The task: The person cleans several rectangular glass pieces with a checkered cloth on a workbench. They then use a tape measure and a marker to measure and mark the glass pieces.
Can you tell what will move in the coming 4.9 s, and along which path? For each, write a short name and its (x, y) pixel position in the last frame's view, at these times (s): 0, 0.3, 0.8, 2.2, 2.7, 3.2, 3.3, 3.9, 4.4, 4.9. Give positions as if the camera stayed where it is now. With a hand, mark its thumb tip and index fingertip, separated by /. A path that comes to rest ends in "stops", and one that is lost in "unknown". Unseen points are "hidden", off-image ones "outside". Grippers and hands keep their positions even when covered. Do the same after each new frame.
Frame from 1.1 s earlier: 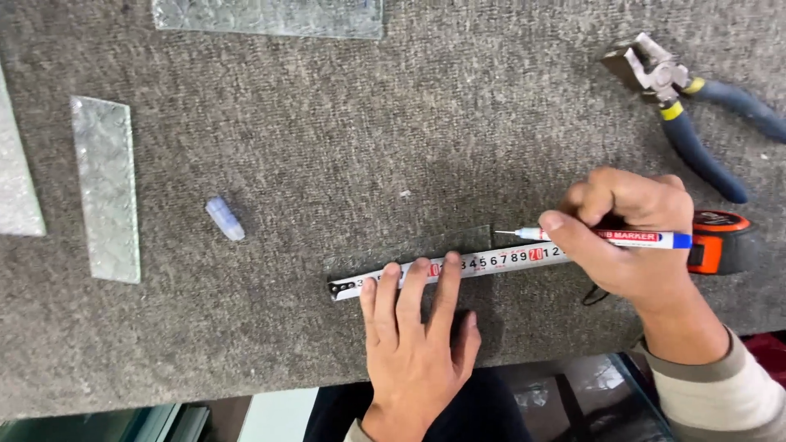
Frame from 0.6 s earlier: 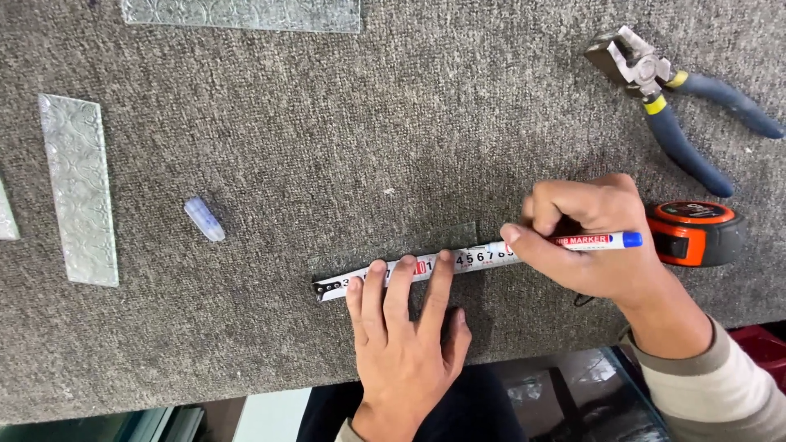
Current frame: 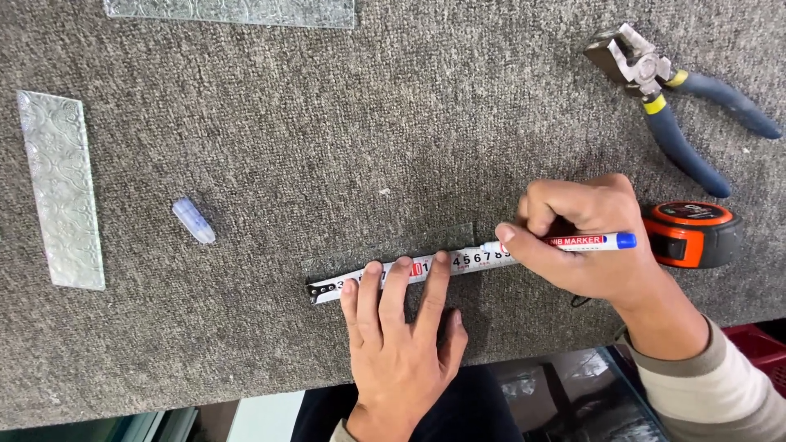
white marker with blue end: (556, 244) (556, 244) (564, 240) (631, 324) (681, 285) (431, 217) (419, 174) (761, 254) (683, 351) (545, 348)
orange and black tape measure: (689, 235) (689, 235) (689, 235) (610, 327) (694, 297) (698, 319) (698, 319) (698, 319) (617, 331) (488, 353)
clear patterned glass strip: (391, 248) (391, 248) (391, 248) (391, 248) (391, 248) (383, 224) (358, 170) outside stops
clear patterned glass strip: (61, 190) (61, 190) (61, 190) (61, 190) (90, 208) (204, 376) (273, 370) (399, 254) stops
left hand: (455, 308)/(443, 259) (455, 309)/(443, 259) (455, 307)/(442, 259) (288, 334)/(277, 308) (121, 270)/(52, 232) (209, 411)/(166, 382) (256, 407)/(230, 370) (356, 292)/(378, 246) (471, 394)/(476, 363) (399, 379)/(375, 375)
right hand: (497, 224)/(561, 245) (497, 223)/(565, 244) (506, 221)/(572, 238) (573, 335)/(598, 326) (613, 286)/(647, 287) (424, 233)/(409, 218) (398, 194)/(388, 172) (641, 247)/(692, 227) (600, 352)/(670, 367) (499, 377)/(500, 344)

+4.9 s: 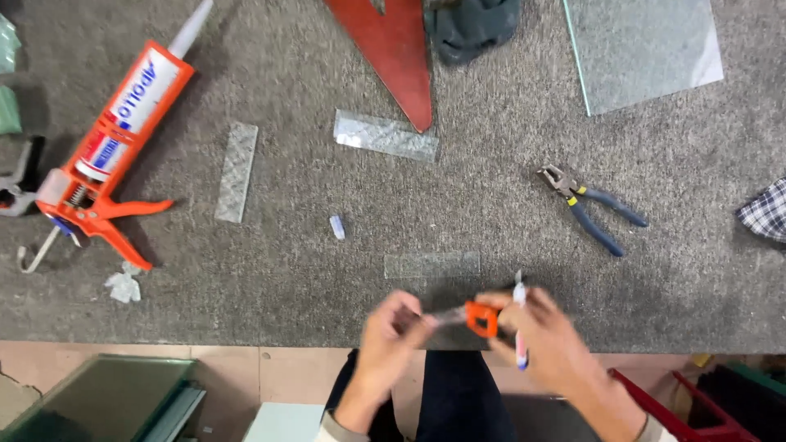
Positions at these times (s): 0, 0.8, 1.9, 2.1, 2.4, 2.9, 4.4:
white marker with blue end: (521, 323) (533, 276) (482, 210) (561, 216) (570, 236) (545, 246) (537, 254)
orange and black tape measure: (488, 319) (507, 269) (601, 237) stops
left hand: (436, 324)/(425, 317) (405, 279)/(423, 266) (477, 306)/(466, 269) (481, 298)/(473, 258) (479, 300)/(474, 266) stops
right hand: (493, 344)/(495, 317) (512, 290)/(526, 286) (509, 190)/(471, 202) (568, 197)/(544, 209) (554, 220)/(542, 237) (510, 245)/(539, 243) (502, 245)/(535, 254)

